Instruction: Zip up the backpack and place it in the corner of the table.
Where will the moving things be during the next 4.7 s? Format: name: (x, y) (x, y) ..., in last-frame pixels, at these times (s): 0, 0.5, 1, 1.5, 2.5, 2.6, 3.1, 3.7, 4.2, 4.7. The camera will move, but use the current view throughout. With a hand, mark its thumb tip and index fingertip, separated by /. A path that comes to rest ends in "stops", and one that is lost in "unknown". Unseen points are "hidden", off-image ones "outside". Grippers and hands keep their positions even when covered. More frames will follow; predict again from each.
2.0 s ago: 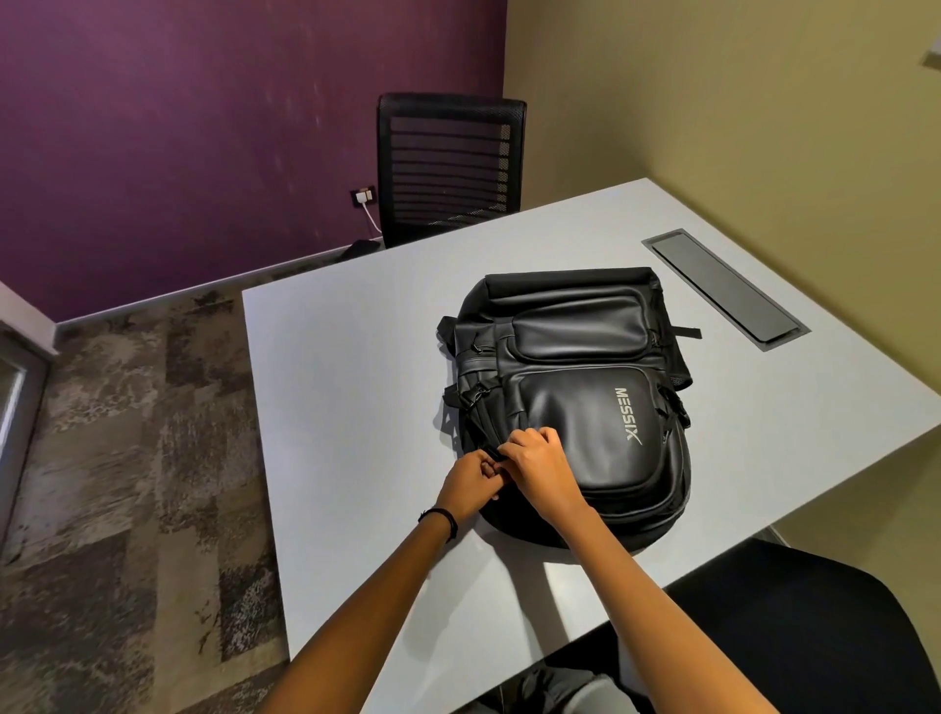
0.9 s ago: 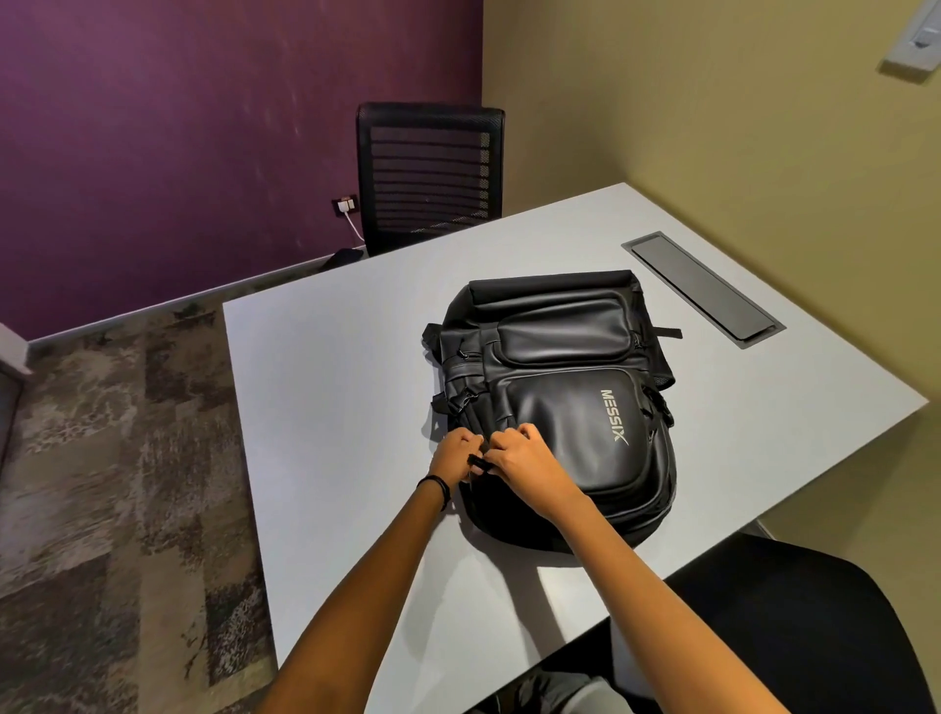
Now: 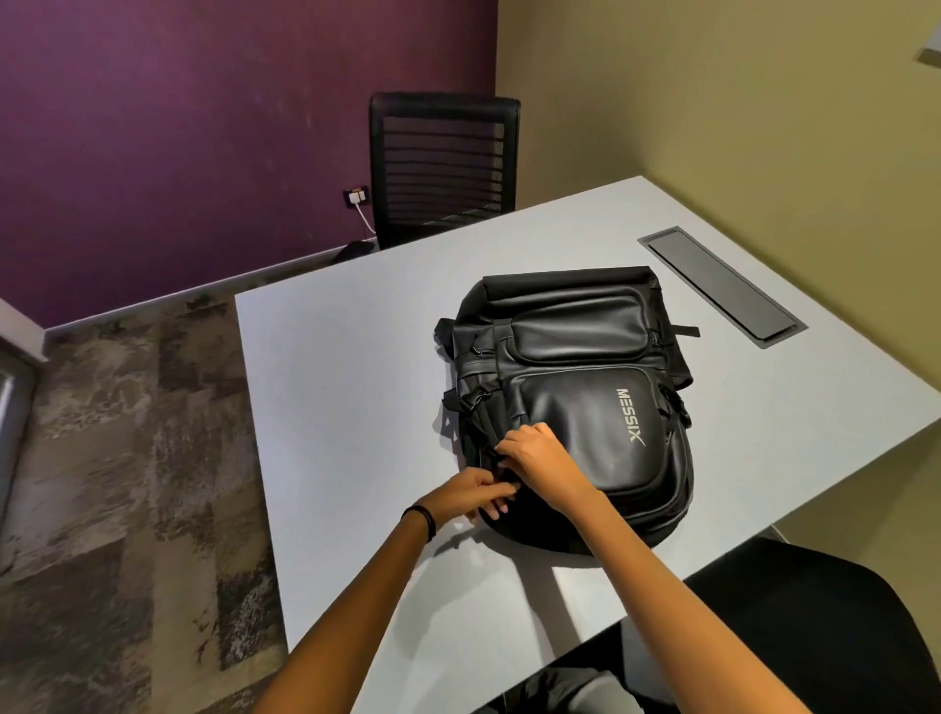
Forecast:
left hand: (512, 485)/(511, 502) (516, 482)/(517, 492) (515, 479)/(513, 478) (499, 414)/(485, 449) (483, 427)/(483, 446) (484, 428)/(483, 447) (534, 505)/(538, 481) (528, 480)/(526, 483) (538, 483)/(527, 486) (593, 528)/(622, 500)
right hand: (512, 471)/(505, 465) (490, 428)/(486, 424) (491, 436)/(491, 436) (498, 445)/(492, 446) (545, 514)/(538, 505) (555, 519)/(548, 513) (547, 518)/(557, 526) (570, 523)/(576, 522) (677, 527)/(682, 530) (666, 524)/(667, 527)

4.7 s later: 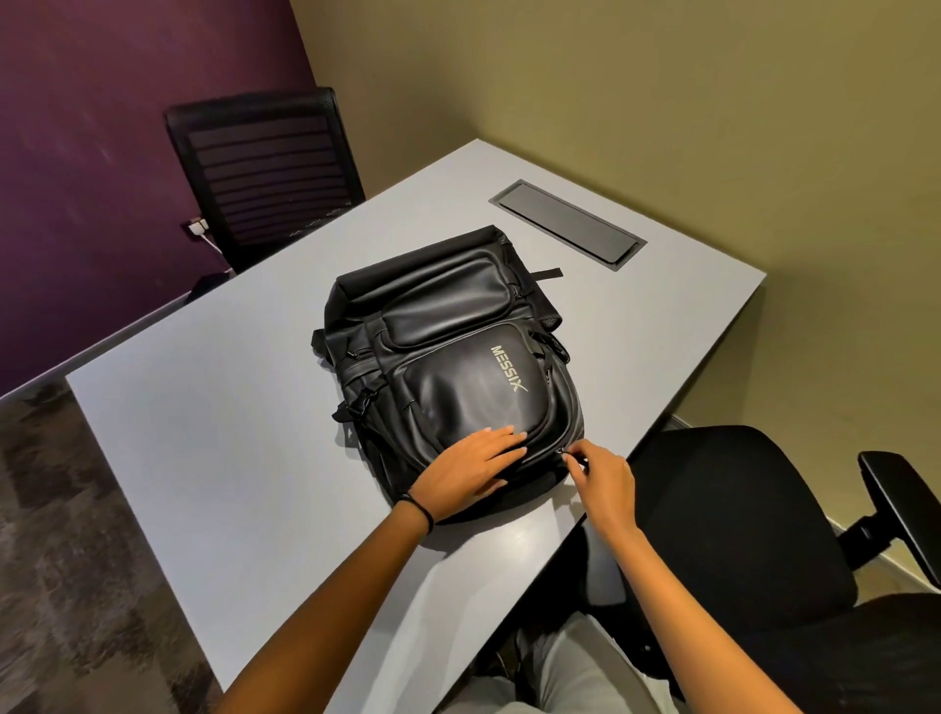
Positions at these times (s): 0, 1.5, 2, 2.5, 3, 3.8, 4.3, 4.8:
black backpack: (450, 368) (458, 369) (458, 376) (457, 371) (478, 301) (642, 208) (677, 199) (676, 184)
left hand: (503, 482)/(521, 447) (535, 463)/(538, 469) (396, 406)/(374, 380) (386, 437)/(401, 461) (374, 298)/(381, 304) (556, 132)/(570, 138) (604, 132)/(607, 127) (626, 279)/(623, 232)
right hand: (564, 454)/(566, 456) (563, 365)/(562, 370) (569, 391)/(572, 409) (554, 389)/(565, 405) (591, 274)/(587, 286) (775, 193)/(779, 198) (815, 184)/(793, 184) (684, 250)/(698, 217)

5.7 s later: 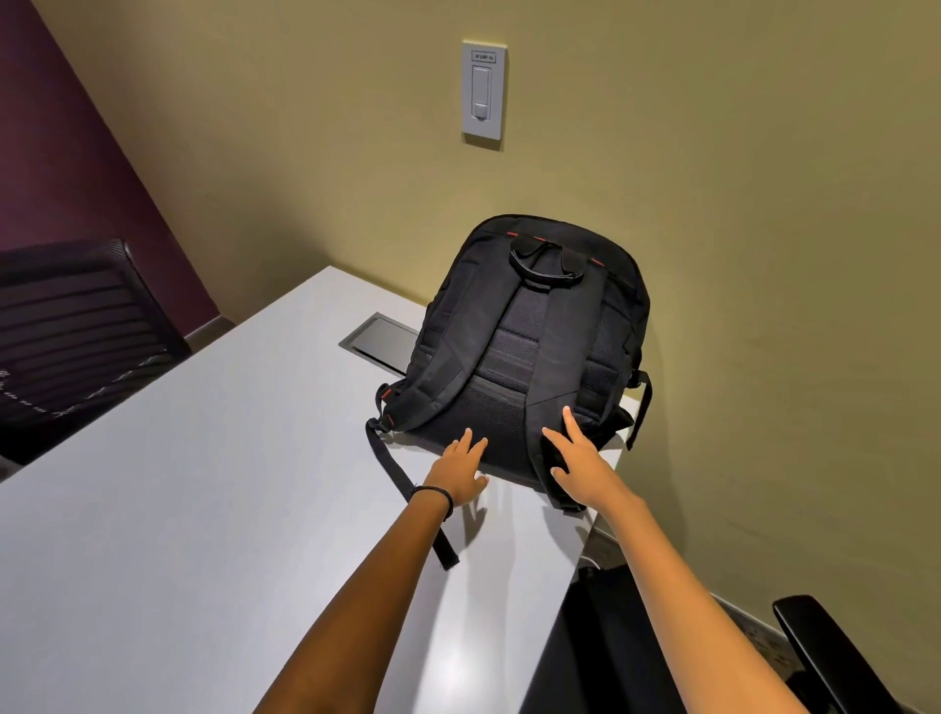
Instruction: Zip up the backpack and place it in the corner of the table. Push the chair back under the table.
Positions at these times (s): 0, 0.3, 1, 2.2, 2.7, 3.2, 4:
black mesh-back office chair with armrests: (625, 660) (625, 660) (625, 660) outside outside outside outside
left hand: (484, 475)/(481, 433) (475, 491)/(473, 449) (442, 643)/(455, 590) outside outside outside outside
right hand: (554, 467)/(544, 424) (570, 479)/(556, 445) (579, 650)/(554, 613) outside outside outside outside

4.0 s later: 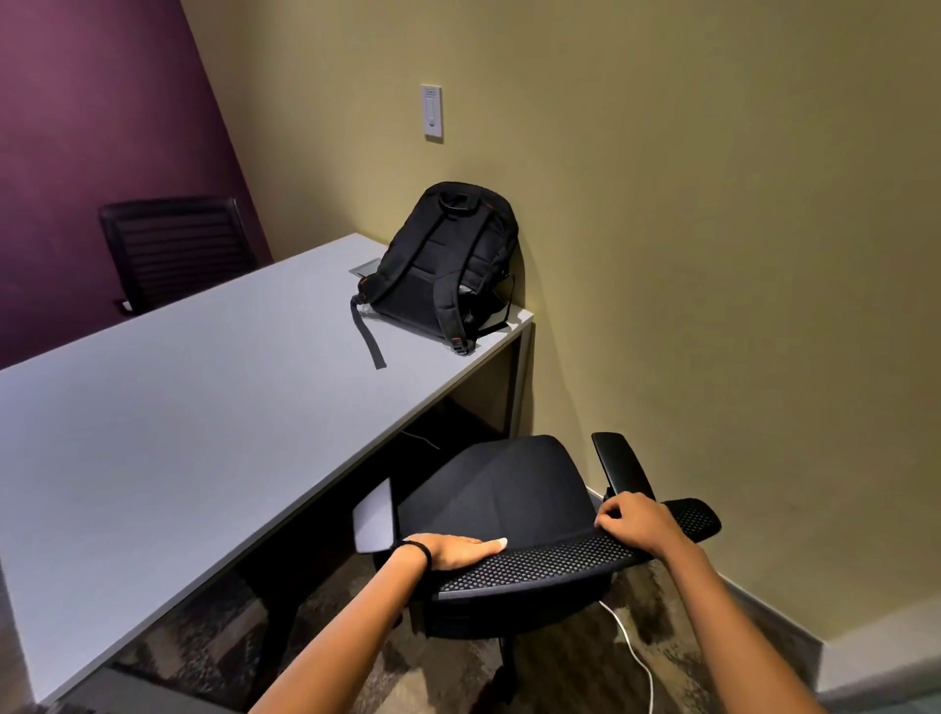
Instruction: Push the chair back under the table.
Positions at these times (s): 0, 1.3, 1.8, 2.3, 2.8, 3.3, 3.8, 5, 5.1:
black mesh-back office chair with armrests: (512, 530) (581, 566) (636, 622) (644, 624) (625, 601) (584, 583) (539, 566) (472, 515) (465, 505)
left hand: (506, 537)/(489, 548) (544, 579)/(513, 590) (662, 678)/(579, 634) (660, 697)/(587, 648) (650, 681)/(574, 625) (596, 630)/(531, 592) (514, 589)/(477, 587) (424, 522)/(401, 528) (418, 508)/(398, 518)
right hand: (597, 516)/(594, 526) (648, 520)/(666, 545) (679, 533)/(699, 553) (688, 527)/(694, 540) (668, 511)/(678, 521) (617, 490)/(642, 505) (570, 504)/(562, 508) (489, 448)/(485, 457) (483, 438)/(481, 446)

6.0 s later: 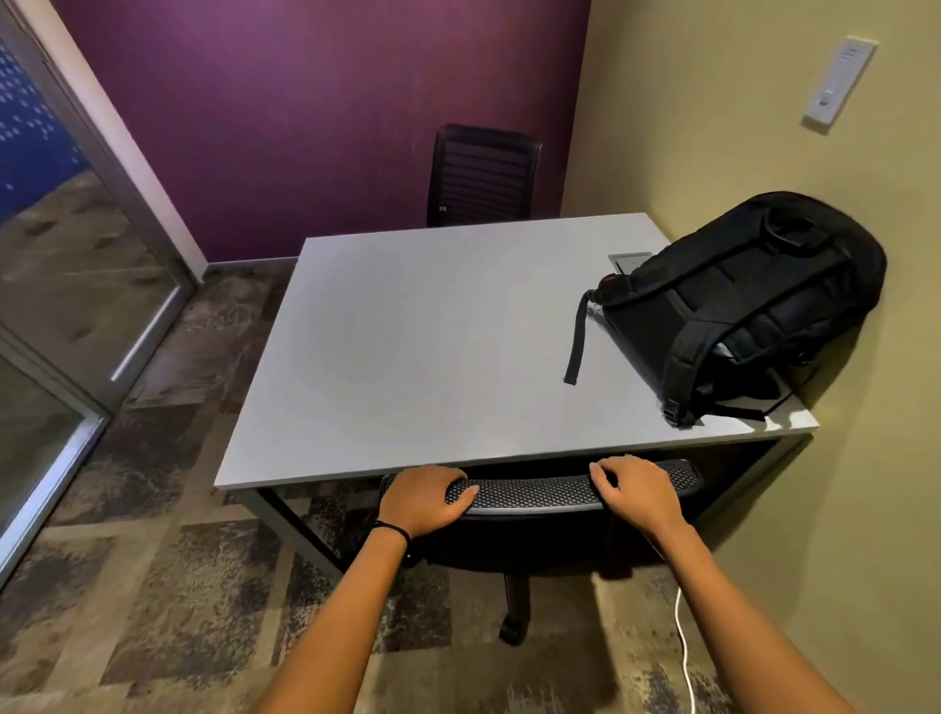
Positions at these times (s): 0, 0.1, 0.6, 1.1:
black mesh-back office chair with armrests: (529, 518) (528, 515) (528, 495) (533, 493)
left hand: (477, 484)/(471, 473) (481, 480)/(472, 467) (487, 464)/(476, 459) (497, 465)/(487, 462)
right hand: (592, 464)/(598, 482) (594, 458)/(607, 485) (599, 439)/(608, 459) (602, 438)/(607, 455)

